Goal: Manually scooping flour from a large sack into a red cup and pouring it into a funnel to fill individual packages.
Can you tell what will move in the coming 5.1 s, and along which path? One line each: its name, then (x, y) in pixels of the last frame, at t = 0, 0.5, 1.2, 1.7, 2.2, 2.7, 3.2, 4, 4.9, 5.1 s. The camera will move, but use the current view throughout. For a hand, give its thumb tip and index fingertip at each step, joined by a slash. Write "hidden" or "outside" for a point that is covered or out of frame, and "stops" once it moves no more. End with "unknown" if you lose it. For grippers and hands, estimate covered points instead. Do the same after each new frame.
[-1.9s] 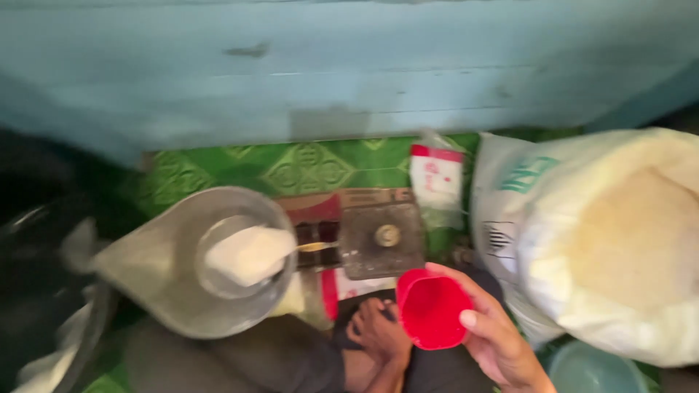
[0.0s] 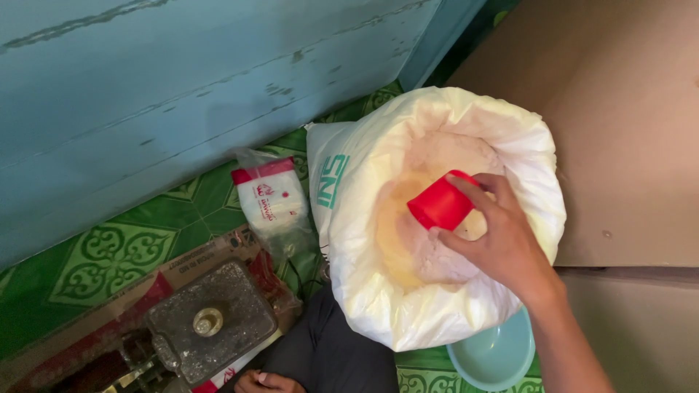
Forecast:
red plastic cup: (443, 203) (418, 233) (417, 235) (465, 179) (447, 194) (434, 211) (461, 204) (499, 199) (480, 205) (464, 205)
right hand: (439, 238)/(450, 181) (420, 270)/(424, 216) (423, 277)/(417, 220) (463, 218)/(471, 161) (438, 219)/(450, 176) (440, 221)/(438, 193) (477, 212)/(474, 174) (511, 210)/(509, 172) (509, 203)/(486, 178) (486, 204)/(473, 178)

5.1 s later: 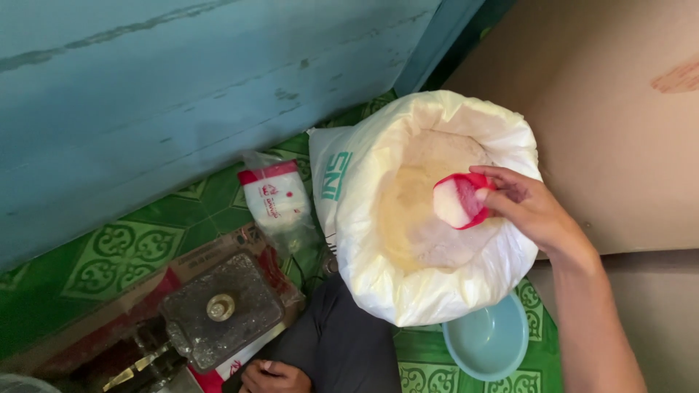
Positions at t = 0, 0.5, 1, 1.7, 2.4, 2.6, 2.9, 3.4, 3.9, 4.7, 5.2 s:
red plastic cup: (463, 201) (476, 188) (507, 200) (503, 207) (446, 229) (396, 262) (292, 326) outside outside outside outside
left hand: (262, 362)/(268, 365) (264, 361)/(270, 362) (263, 361)/(269, 364) (262, 363)/(268, 365) (276, 361)/(275, 363) (290, 362)/(284, 362) outside/(296, 374) outside outside outside outside
right hand: (484, 199)/(471, 175) (471, 202)/(485, 163) (506, 211)/(522, 174) (519, 208)/(520, 183) (479, 223)/(460, 202) (422, 255)/(404, 228) (309, 320)/(295, 274) outside/(78, 355) outside outside outside

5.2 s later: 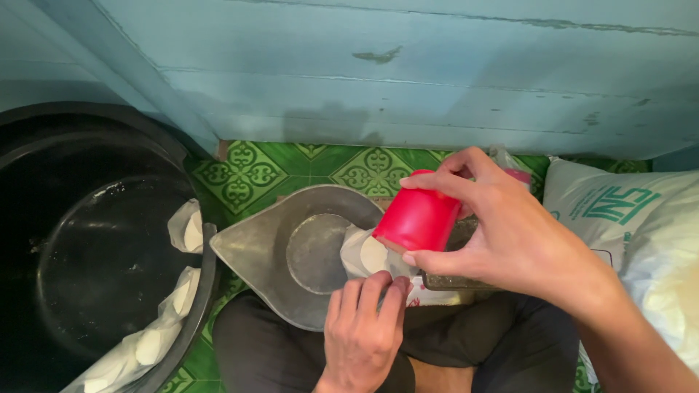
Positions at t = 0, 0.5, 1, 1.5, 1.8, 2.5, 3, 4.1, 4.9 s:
red plastic cup: (418, 215) (414, 217) (415, 221) (415, 221) (414, 221) (411, 224) stops
right hand: (415, 262)/(411, 188) (415, 267)/(405, 192) (413, 268)/(405, 194) (412, 270)/(404, 196) (410, 270)/(404, 196) (405, 273)/(402, 199) stops

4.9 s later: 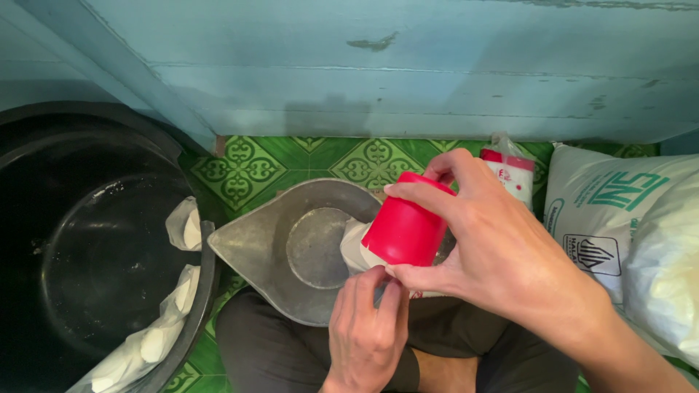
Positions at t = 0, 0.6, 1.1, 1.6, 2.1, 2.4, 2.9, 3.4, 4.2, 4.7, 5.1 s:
red plastic cup: (406, 223) (408, 221) (408, 222) (409, 222) (408, 224) (407, 223) (409, 221) (428, 207) (411, 224) stops
right hand: (400, 271)/(396, 196) (400, 271)/(398, 191) (400, 270)/(396, 196) (399, 269)/(397, 194) (398, 272)/(397, 196) (397, 271)/(395, 194) (399, 269)/(397, 192) (422, 253)/(419, 178) (398, 269)/(401, 192) (396, 272)/(397, 193) (396, 274)/(398, 192)

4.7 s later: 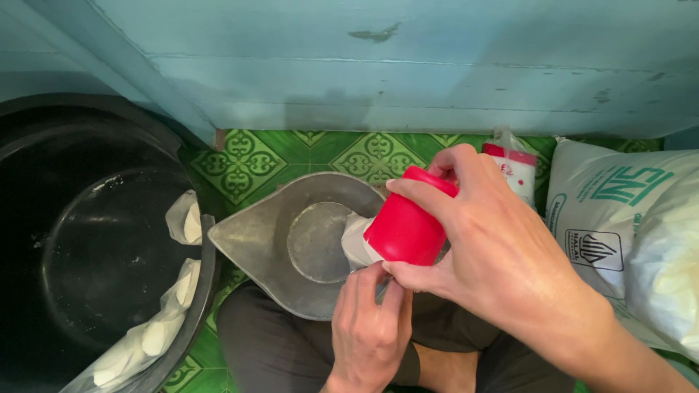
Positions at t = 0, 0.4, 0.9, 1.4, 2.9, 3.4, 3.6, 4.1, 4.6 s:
red plastic cup: (410, 219) (410, 220) (409, 220) (423, 212) (416, 218) (445, 221) (492, 247) (500, 333) (498, 329)
small clear plastic bag of flour: (360, 242) (360, 243) (360, 243) (367, 242) (362, 243) (370, 243) (379, 242) (384, 240) (383, 235)
left hand: (404, 283)/(402, 269) (405, 282)/(400, 267) (403, 283)/(401, 270) (406, 279)/(402, 269) (402, 285)/(399, 274) (404, 277)/(400, 259) (403, 279)/(397, 261) (387, 270)/(379, 260) (377, 259)/(370, 253)
right hand: (397, 266)/(398, 187) (397, 269)/(399, 186) (399, 268)/(397, 185) (413, 262)/(411, 184) (400, 266)/(409, 185) (474, 227)/(453, 174) (530, 251)/(500, 202) (535, 336)/(494, 299) (527, 333)/(499, 298)

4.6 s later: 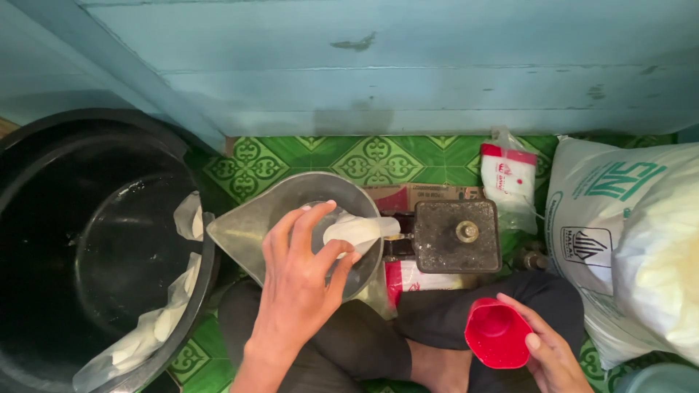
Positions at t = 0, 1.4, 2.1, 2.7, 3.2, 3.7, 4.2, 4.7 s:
red plastic cup: (499, 333) (488, 335) (483, 335) stops
small clear plastic bag of flour: (357, 234) (371, 238) (366, 242) (370, 237) (347, 236) (308, 241) (317, 242) (355, 240)
left hand: (351, 257)/(344, 251) (344, 225)/(358, 210) (334, 222)/(349, 211) (355, 232)/(341, 214) (307, 249)/(306, 230) (253, 253)/(261, 242) (282, 249)/(285, 236) (327, 252)/(329, 224)
right hand: (528, 338)/(503, 302) (518, 343)/(499, 303) (510, 345)/(497, 303) stops

